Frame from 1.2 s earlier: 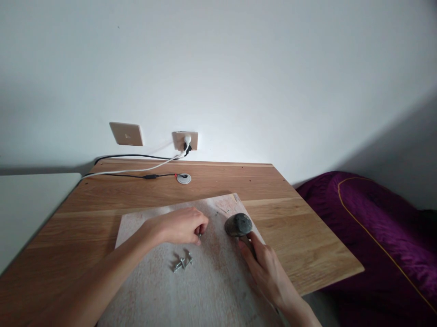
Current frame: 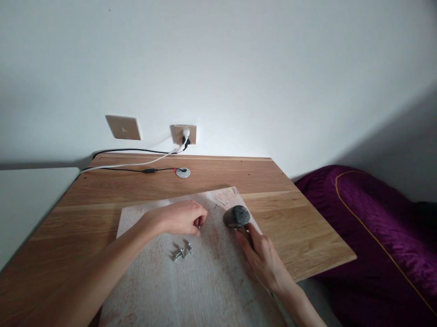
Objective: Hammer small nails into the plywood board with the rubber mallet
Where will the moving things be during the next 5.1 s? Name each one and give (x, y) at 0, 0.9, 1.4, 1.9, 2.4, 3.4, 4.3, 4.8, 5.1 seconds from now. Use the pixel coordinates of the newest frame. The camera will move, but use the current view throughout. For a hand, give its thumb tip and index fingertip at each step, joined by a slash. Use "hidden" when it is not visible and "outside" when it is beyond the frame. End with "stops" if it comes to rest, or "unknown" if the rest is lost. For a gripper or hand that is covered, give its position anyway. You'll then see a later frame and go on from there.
small silver nail: (199, 226) (199, 226) (199, 226) (199, 225) (198, 226) (198, 227) (199, 226) (205, 205) (204, 205)
left hand: (196, 235)/(197, 229) (196, 235)/(198, 229) (196, 235)/(197, 229) (195, 236)/(197, 229) (195, 234)/(197, 229) (195, 236)/(197, 229) (196, 235)/(197, 230) (203, 210)/(206, 211) (204, 207)/(204, 207)
right hand: (239, 230)/(237, 237) (239, 229)/(233, 230) (240, 230)/(233, 229) (240, 230)/(234, 231) stops

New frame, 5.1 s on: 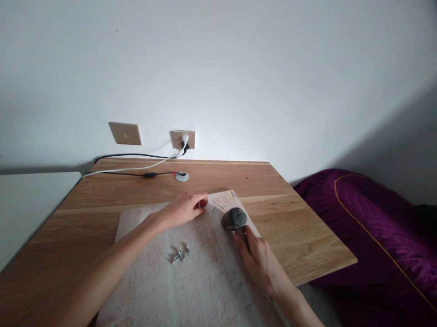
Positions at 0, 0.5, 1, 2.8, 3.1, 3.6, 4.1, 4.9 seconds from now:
rubber mallet: (238, 227) (238, 228) (238, 227) hidden (238, 228) (227, 213) (227, 221) (219, 219)
left hand: (203, 211)/(203, 211) (200, 211)/(201, 213) (201, 214)/(202, 214) (202, 213)/(206, 209) (201, 213)/(207, 209) (204, 216)/(209, 203) stops

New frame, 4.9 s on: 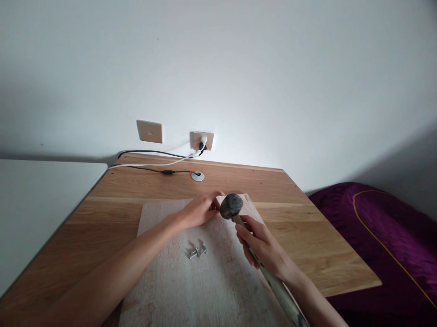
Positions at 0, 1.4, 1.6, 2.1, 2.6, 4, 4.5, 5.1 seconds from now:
rubber mallet: (237, 219) (240, 222) (234, 222) (240, 227) (239, 226) (239, 222) (241, 233) (243, 233)
left hand: (216, 212)/(225, 200) (215, 211)/(226, 200) (214, 210)/(225, 200) (214, 211)/(225, 198) (219, 214)/(225, 200) (215, 211)/(225, 200) (215, 217)/(224, 203) (205, 254)/(213, 255)
right hand: (232, 223)/(236, 233) (236, 228)/(239, 239) (232, 226)/(235, 236) (237, 233)/(240, 246) (235, 231)/(238, 246) (234, 226)/(237, 239) (240, 239)/(237, 244) (240, 238)/(237, 244)

